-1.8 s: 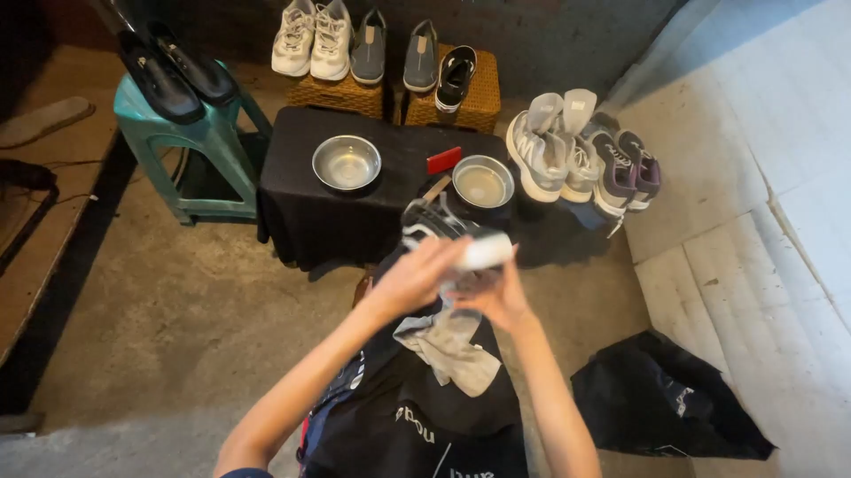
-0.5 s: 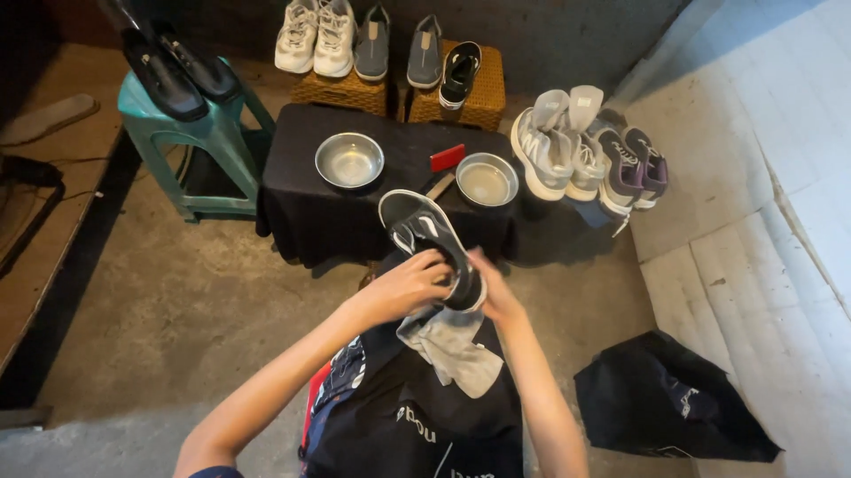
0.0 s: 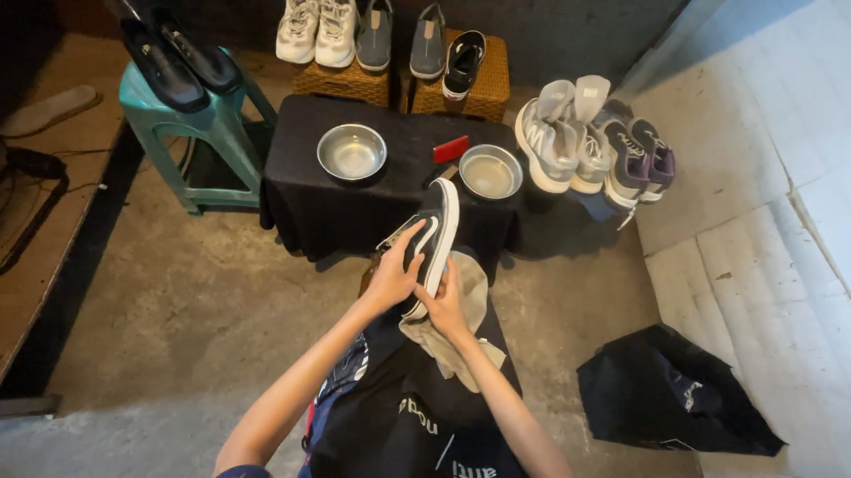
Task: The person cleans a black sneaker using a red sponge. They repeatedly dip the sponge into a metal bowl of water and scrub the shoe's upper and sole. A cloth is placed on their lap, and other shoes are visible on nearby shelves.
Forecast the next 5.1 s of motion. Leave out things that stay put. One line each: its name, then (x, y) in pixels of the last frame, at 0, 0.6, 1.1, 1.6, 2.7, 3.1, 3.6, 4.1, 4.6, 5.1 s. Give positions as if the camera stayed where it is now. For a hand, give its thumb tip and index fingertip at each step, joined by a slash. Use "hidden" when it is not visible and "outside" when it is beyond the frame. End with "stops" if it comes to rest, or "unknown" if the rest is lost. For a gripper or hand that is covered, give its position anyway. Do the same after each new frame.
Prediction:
black sneaker with white stripe: (425, 246) (406, 250) (428, 212) (438, 212) (434, 214) (434, 220) (436, 219) (429, 230) (427, 217) (431, 220)
red scrubbing sponge: (451, 149) (451, 149) (451, 149) (456, 139) (482, 140) (487, 143) (487, 150) (499, 165) (475, 161) (485, 149)
beige cloth: (453, 332) (431, 365) (450, 352) stops
left hand: (419, 259)/(423, 220) (404, 258)/(410, 223) (431, 235)/(435, 199) (442, 239)/(450, 210) (437, 234)/(443, 206) (434, 235)/(438, 208) (433, 230)/(433, 196) (421, 243)/(423, 203) (423, 232)/(433, 189) (423, 235)/(428, 188)
right hand: (411, 287)/(448, 253) (427, 361)/(430, 331) (451, 141)/(473, 122) (447, 149)/(472, 127) (470, 150)/(496, 134) (472, 150)/(505, 129) (468, 163)/(496, 133) (481, 175)/(512, 150) (463, 168)/(496, 145) (470, 153)/(505, 138)

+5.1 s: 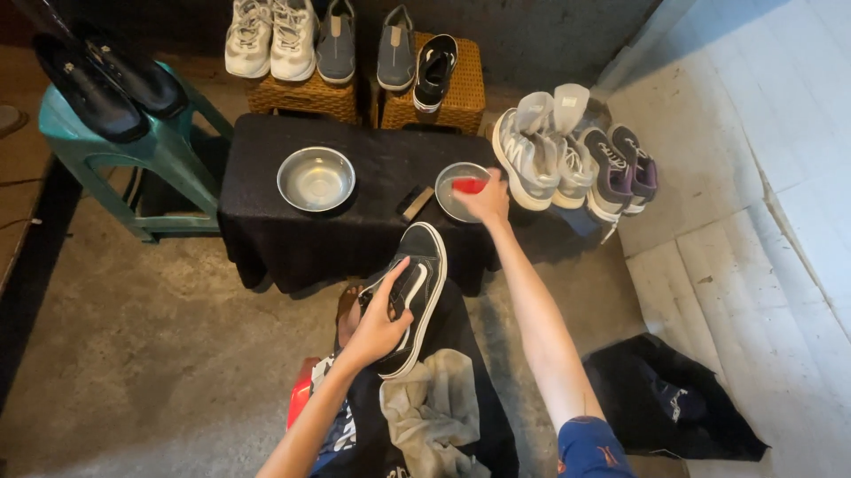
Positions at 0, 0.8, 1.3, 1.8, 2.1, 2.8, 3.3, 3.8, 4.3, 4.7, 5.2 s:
black sneaker with white stripe: (410, 297) (406, 307) (406, 310) stops
red scrubbing sponge: (468, 186) (443, 278) (425, 292) (430, 260) (429, 261) (408, 311) (424, 288) (418, 309) (415, 328) (410, 352) (410, 338)
left hand: (401, 316)/(405, 259) (424, 324)/(384, 258) (416, 325)/(394, 258) (417, 336)/(386, 263) (415, 341)/(385, 263) (398, 306)/(389, 264) (393, 298)/(391, 263) (378, 296)/(388, 267) (387, 291)/(392, 266) (383, 289)/(394, 262) (393, 289)/(403, 262)
right hand: (452, 192)/(489, 171) (434, 317)/(440, 247) (422, 330)/(417, 259) (420, 297)/(430, 229) (418, 298)/(430, 230) (408, 358)/(404, 275) (418, 330)/(423, 253) (423, 347)/(411, 274) (418, 371)/(409, 295) (413, 388)/(402, 319) (407, 379)/(411, 313)

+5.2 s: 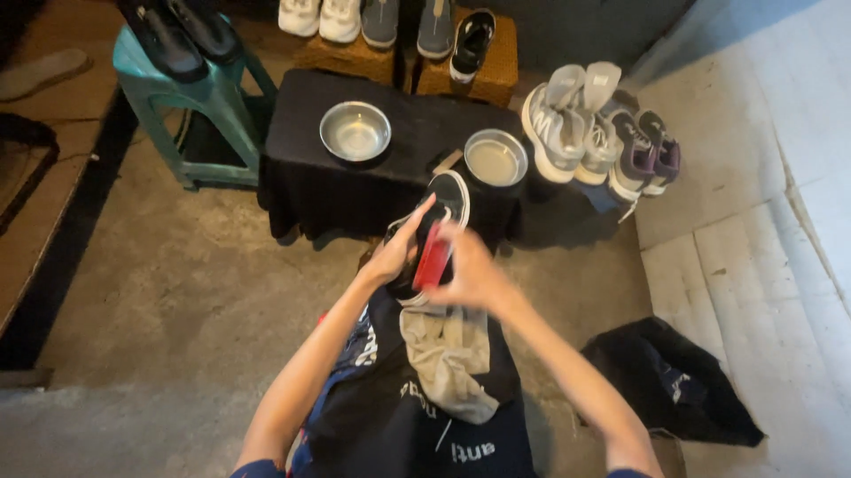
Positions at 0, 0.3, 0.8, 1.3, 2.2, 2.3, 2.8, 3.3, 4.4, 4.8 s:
red scrubbing sponge: (432, 258) (434, 260) (444, 245) (438, 267) (433, 274) (437, 266) (431, 274) (448, 238) (465, 210) (460, 207)
left hand: (422, 208)/(432, 190) (427, 211)/(439, 195) (424, 212)/(434, 193) (430, 232)/(439, 199) (429, 234)/(438, 202) (426, 229)/(436, 197) (428, 234)/(437, 202) (425, 228)/(434, 195) stops
right hand: (426, 295)/(435, 234) (423, 299)/(439, 241) (428, 277)/(456, 229) (439, 303)/(440, 252) (427, 309)/(436, 263) (431, 303)/(441, 258) (417, 310)/(438, 268) (430, 270)/(457, 234) (456, 245)/(471, 199) (450, 242)/(471, 197)

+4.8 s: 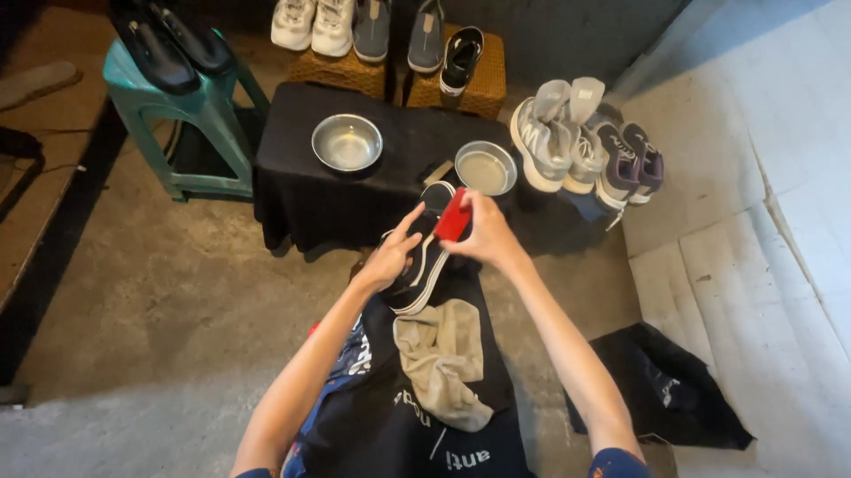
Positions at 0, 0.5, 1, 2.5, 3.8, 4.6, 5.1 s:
red scrubbing sponge: (453, 215) (436, 243) (459, 210) (483, 180) (485, 158) (498, 155) (492, 159)
left hand: (418, 235)/(423, 204) (416, 234)/(420, 202) (416, 239)/(422, 205) (421, 243)/(431, 194) (409, 261)/(438, 229) (419, 260)/(448, 229) (426, 259)/(449, 228)
right hand: (444, 250)/(463, 206) (428, 281)/(444, 232) (449, 241)/(468, 196) (471, 207)/(495, 162) (469, 165)/(504, 146) (481, 158)/(519, 142) (476, 162)/(516, 146)

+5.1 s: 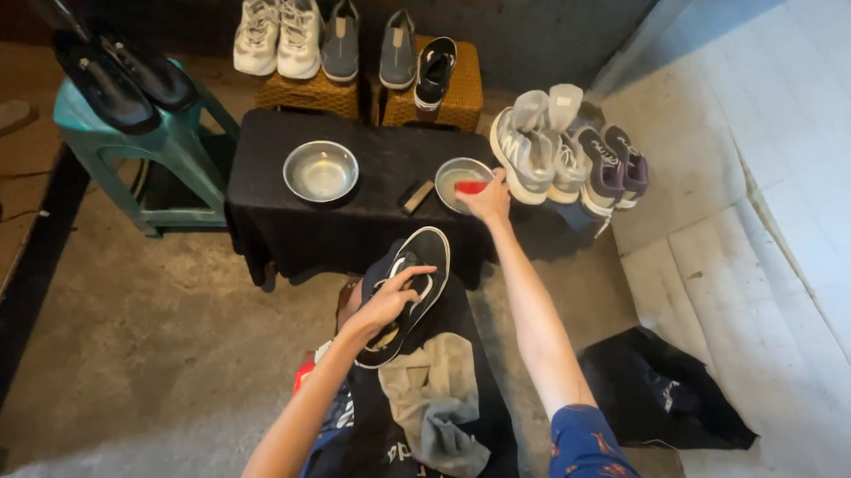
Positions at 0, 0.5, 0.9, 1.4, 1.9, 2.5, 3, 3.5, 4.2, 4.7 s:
red scrubbing sponge: (471, 187) (477, 185) (476, 186) (493, 171) (478, 189) (451, 278) (447, 249) (439, 278) (445, 255) (445, 288)
left hand: (410, 305)/(431, 270) (411, 305)/(430, 267) (413, 306)/(432, 265) (414, 306)/(435, 266) (412, 305)/(432, 263) (410, 305)/(425, 253) (411, 309)/(414, 246) (411, 306)/(407, 244) stops
right hand: (454, 193)/(494, 172) (462, 193)/(500, 165) (461, 195)/(501, 167) (469, 175)/(517, 154) (460, 195)/(500, 170) (456, 308)/(443, 247) (454, 279)/(437, 222) (453, 307)/(425, 254) (455, 289)/(441, 241) (460, 317)/(439, 272)

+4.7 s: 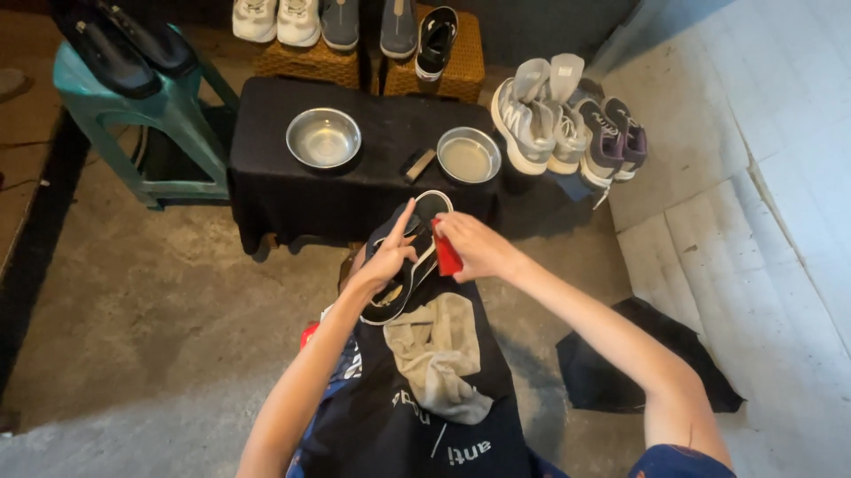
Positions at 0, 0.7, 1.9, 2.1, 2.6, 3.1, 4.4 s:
red scrubbing sponge: (447, 250) (456, 224) (449, 236) (426, 271) (445, 249) (434, 262) (428, 239)
left hand: (412, 263)/(410, 200) (412, 265)/(412, 205) (412, 259)/(408, 202) (406, 256)/(404, 208) (407, 259)/(409, 211) (406, 260)/(410, 210) (400, 242)/(413, 206)
right hand: (460, 279)/(441, 234) (463, 256)/(451, 208) (434, 264)/(459, 225) (419, 305)/(434, 263) (426, 278)/(452, 245) (426, 293)/(442, 254) (420, 278)/(437, 228)

